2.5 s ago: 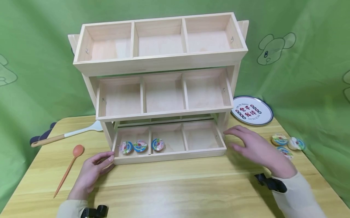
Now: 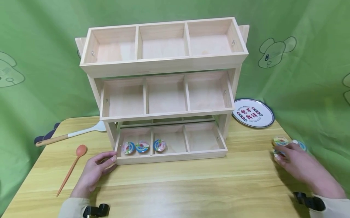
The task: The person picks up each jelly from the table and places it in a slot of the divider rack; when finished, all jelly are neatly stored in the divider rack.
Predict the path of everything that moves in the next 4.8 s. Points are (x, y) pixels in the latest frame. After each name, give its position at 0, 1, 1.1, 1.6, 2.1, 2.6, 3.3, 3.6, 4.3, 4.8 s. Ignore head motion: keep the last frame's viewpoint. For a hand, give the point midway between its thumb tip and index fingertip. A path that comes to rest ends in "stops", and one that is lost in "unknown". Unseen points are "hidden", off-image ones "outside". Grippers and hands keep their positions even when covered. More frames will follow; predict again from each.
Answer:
pink jelly cup: (279, 156) (263, 154) (261, 153) (252, 150) (245, 148) (236, 144) (219, 145) (213, 145) (198, 145) (185, 143)
right hand: (282, 152) (262, 151) (261, 151) (252, 148) (244, 146) (238, 142) (221, 143) (215, 144) (201, 144) (188, 141)

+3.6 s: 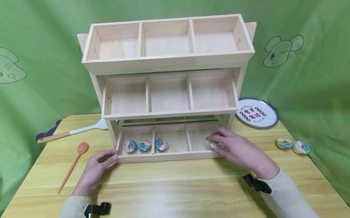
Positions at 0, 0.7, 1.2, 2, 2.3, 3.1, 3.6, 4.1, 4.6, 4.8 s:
pink jelly cup: (216, 145) (201, 145) (187, 143) (176, 144) stops
right hand: (218, 144) (203, 143) (190, 141) (180, 143) (181, 144) (184, 141) (197, 141) (210, 139) (221, 139) (226, 138)

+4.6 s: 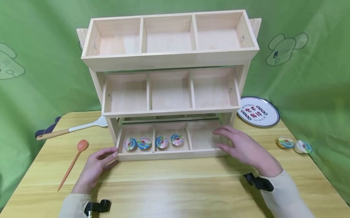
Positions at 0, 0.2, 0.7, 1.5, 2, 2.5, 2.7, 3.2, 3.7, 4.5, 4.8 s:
orange jelly cup: (285, 143) (285, 143) (285, 143) (285, 143) (285, 143) (286, 142) (285, 142) (282, 143) (277, 144) (268, 145) (264, 146)
right hand: (223, 138) (227, 137) (239, 139) (272, 135) (286, 138) (286, 139) (285, 139) (282, 139) (276, 140) (267, 141) (264, 143)

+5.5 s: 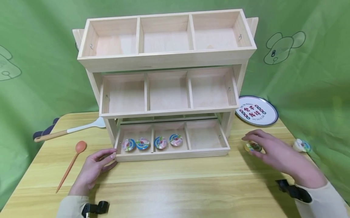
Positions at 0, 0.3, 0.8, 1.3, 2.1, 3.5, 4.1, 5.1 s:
orange jelly cup: (253, 147) (247, 145) (233, 142) (221, 141) (204, 135) (193, 133) stops
right hand: (253, 145) (248, 144) (235, 142) (221, 140) (206, 134) (196, 131) (203, 135) (227, 141)

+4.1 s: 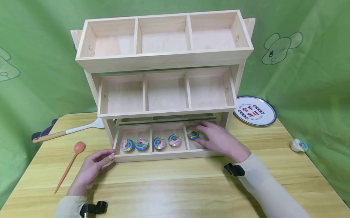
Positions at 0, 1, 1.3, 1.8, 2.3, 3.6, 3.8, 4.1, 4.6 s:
right hand: (202, 135) (225, 141) (234, 141) (251, 140) (273, 140) (296, 141) (298, 143) (298, 142) (294, 143)

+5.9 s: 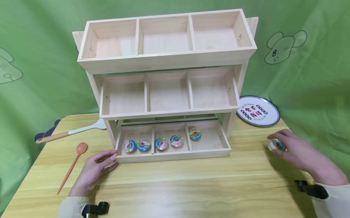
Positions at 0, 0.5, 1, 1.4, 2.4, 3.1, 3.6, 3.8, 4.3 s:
white jelly cup: (277, 145) (268, 146) (261, 147) (253, 147) (233, 143) (218, 141) (213, 141) stops
right hand: (275, 143) (268, 144) (260, 145) (253, 146) (235, 143) (221, 141) (217, 141) stops

